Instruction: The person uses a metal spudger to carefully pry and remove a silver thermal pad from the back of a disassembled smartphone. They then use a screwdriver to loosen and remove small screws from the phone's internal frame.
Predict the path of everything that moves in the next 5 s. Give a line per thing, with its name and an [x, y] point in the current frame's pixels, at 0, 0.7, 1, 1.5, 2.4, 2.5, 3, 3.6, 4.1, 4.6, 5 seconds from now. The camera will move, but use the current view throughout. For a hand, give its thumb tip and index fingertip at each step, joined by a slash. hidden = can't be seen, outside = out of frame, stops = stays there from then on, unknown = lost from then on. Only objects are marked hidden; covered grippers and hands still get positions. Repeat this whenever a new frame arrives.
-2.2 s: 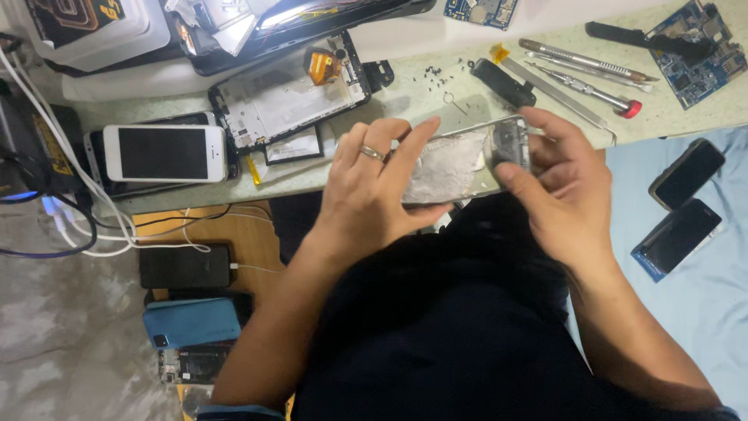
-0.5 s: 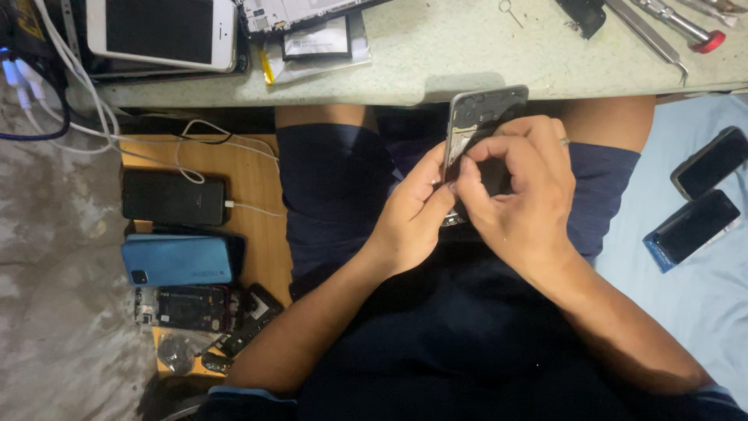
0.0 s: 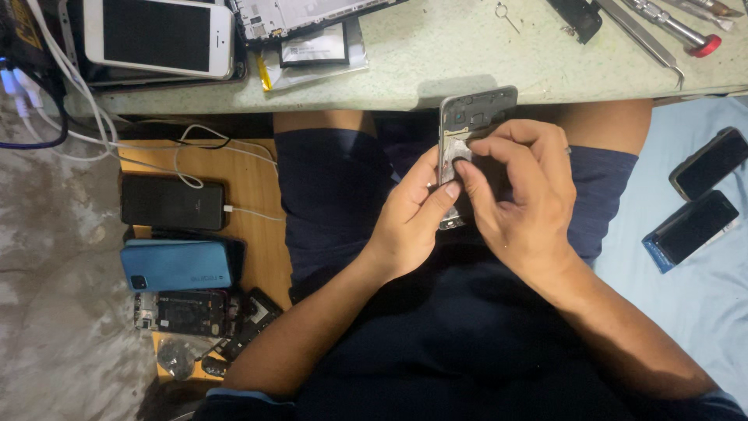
opened smartphone with silver thermal pad: [473, 156] [477, 160] [472, 157] [471, 157] [481, 162] [483, 162] [463, 154] [469, 177] [465, 157] [472, 164] [472, 163]
left hand: [455, 188]/[465, 145] [462, 191]/[470, 152] [458, 189]/[467, 146] [457, 189]/[465, 142] [461, 199]/[469, 148] [463, 200]/[472, 149] [448, 172]/[457, 143] [458, 178]/[464, 144] [455, 173]/[464, 143] [456, 179]/[468, 146] [458, 181]/[470, 149]
right hand: [461, 162]/[481, 142] [467, 157]/[478, 154] [461, 161]/[476, 144] [454, 168]/[467, 139] [470, 157]/[484, 154] [469, 163]/[483, 160] [492, 167]/[495, 143] [564, 144]/[578, 123] [596, 153]/[617, 131] [660, 185]/[687, 163] [736, 213]/outside

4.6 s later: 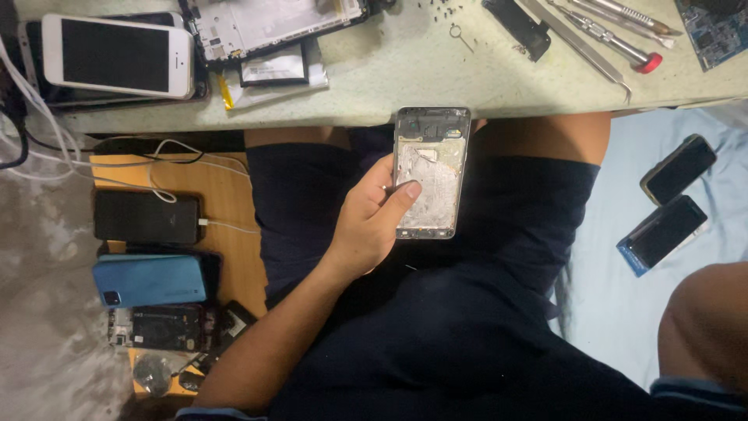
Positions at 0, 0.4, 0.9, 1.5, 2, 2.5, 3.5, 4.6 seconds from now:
opened smartphone with silver thermal pad: [429, 173] [430, 172] [416, 178] [426, 173] [442, 148] [448, 108] [449, 112] [450, 116]
left hand: [414, 188]/[425, 156] [416, 190]/[428, 159] [403, 190]/[414, 159] [411, 187]/[421, 155] [402, 168]/[430, 132] [412, 130]/[436, 98] [409, 137]/[386, 33] [409, 140]/[390, 40]
right hand: [613, 190]/[636, 168] [683, 215]/[714, 189] outside [635, 220]/[690, 181] [412, 224]/[475, 115] [421, 192]/[485, 68] [425, 189]/[490, 68] [430, 184]/[489, 74]

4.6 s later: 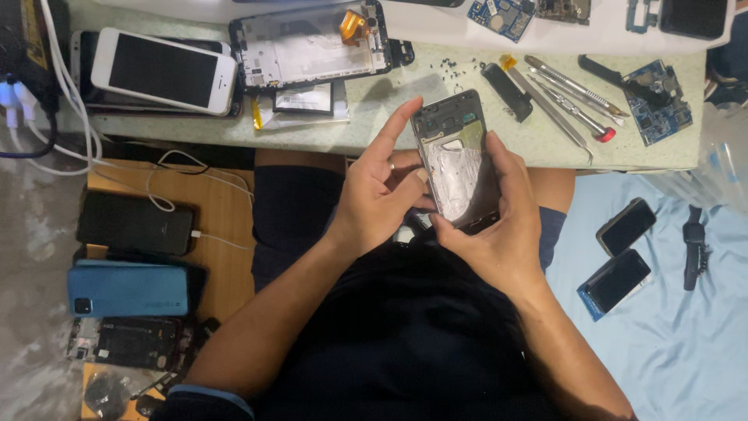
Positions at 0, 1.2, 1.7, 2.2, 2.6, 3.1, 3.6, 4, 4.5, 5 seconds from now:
opened smartphone with silver thermal pad: [458, 161] [440, 156] [420, 130] [427, 123] [435, 117] [445, 117] [447, 130] [443, 140] [442, 150] [440, 151]
double-ended metal spudger: [576, 97] [576, 97] [576, 97] [576, 97] [576, 97] [667, 108] [593, 113] [492, 73] [498, 58] [486, 58]
SIM eject pin: [467, 99] [467, 99] [467, 99] hidden hidden hidden hidden hidden hidden [473, 80]
left hand: [423, 177]/[414, 97] [405, 193]/[415, 97] [398, 172]/[388, 83] [403, 170]/[390, 88] [412, 163]/[404, 83] [418, 157]/[416, 92] [418, 174]/[419, 108] [414, 175]/[415, 115] [411, 180]/[417, 123] [410, 181]/[415, 126]
right hand: [435, 217]/[493, 132] [468, 212]/[477, 108] [668, 103]/[664, 92] [627, 108]/[626, 99] [617, 106]/[624, 97] [638, 116]/[642, 102] [558, 113]/[556, 103] [472, 99]/[480, 95] [484, 72]/[492, 72] [479, 79]/[483, 77]

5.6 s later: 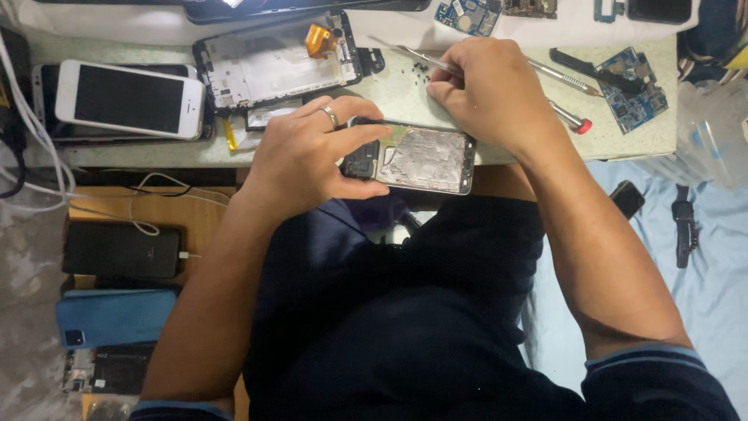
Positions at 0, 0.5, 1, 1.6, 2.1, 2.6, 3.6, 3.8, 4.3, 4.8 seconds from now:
opened smartphone with silver thermal pad: [409, 157] [410, 156] [409, 133] [413, 128] [412, 129] [414, 129] [412, 133] [412, 134] [410, 132] [408, 129]
double-ended metal spudger: [437, 63] hidden hidden [519, 142] [513, 149] [513, 151] [498, 177] [481, 193] [456, 223] [480, 200]
left hand: [384, 187]/[381, 133] [385, 186]/[384, 134] [391, 170]/[380, 118] [391, 163]/[381, 112] [391, 160]/[384, 113] [392, 160]/[384, 112] [390, 164]/[384, 116] [390, 167]/[384, 117] [388, 164]/[386, 116] [387, 161]/[382, 114]

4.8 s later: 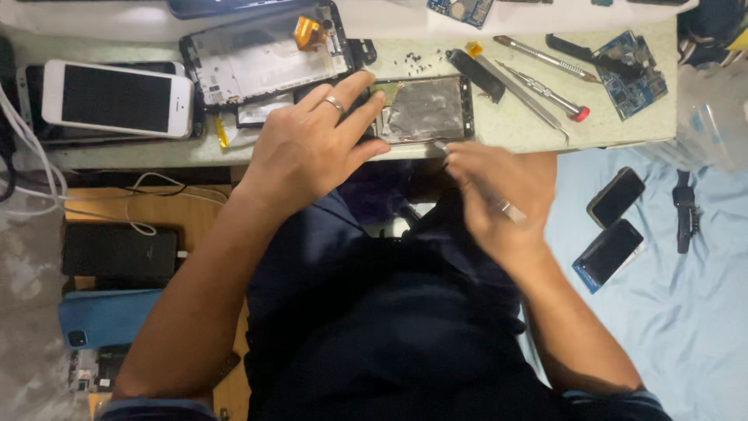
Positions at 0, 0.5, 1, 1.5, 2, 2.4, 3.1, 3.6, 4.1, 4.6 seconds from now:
opened smartphone with silver thermal pad: [407, 111] [415, 109] [418, 109] [417, 112] [399, 117] [399, 117] [400, 114] [397, 128] [381, 150] [371, 153]
double-ended metal spudger: [482, 185] [549, 149] [548, 146] [551, 143] [473, 160] [489, 166] [441, 98] [450, 126] [450, 177] [461, 203]
left hand: [385, 146]/[379, 96] [387, 148]/[380, 94] [387, 154]/[379, 96] [391, 161]/[385, 98] [373, 172]/[364, 77] [374, 174]/[354, 60] [347, 137]/[337, 86] [375, 185]/[380, 188] [377, 174]/[375, 164] [406, 203]/[339, 128]
right hand: [454, 165]/[457, 157] [508, 138]/[513, 133] [505, 136]/[508, 132] [507, 135]/[510, 135] [462, 190]/[491, 113] [476, 169]/[458, 163] [409, 161]/[425, 103] [400, 174]/[431, 121] [397, 217]/[425, 162] [451, 199]/[430, 174]

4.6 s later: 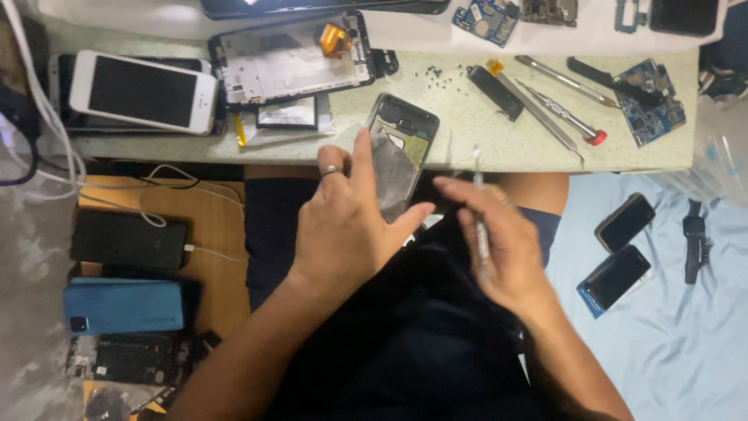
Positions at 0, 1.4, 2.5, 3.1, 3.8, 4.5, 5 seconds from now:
opened smartphone with silver thermal pad: [393, 161] [432, 141] [433, 145] stops
double-ended metal spudger: [480, 216] [582, 142] [569, 140] [567, 140] [568, 135] [564, 114] [556, 129]
left hand: [423, 212]/[361, 133] [432, 179]/[438, 106] [434, 182]/[435, 107] [434, 184]/[434, 110] [434, 185]/[433, 111] [439, 196]/[431, 116] [438, 197]/[430, 115]
right hand: [470, 211]/[451, 185] [543, 136]/[570, 130] [521, 133]/[555, 128] [522, 133]/[552, 127] [523, 130]/[553, 127] [517, 114]/[545, 104] [505, 120]/[530, 116]

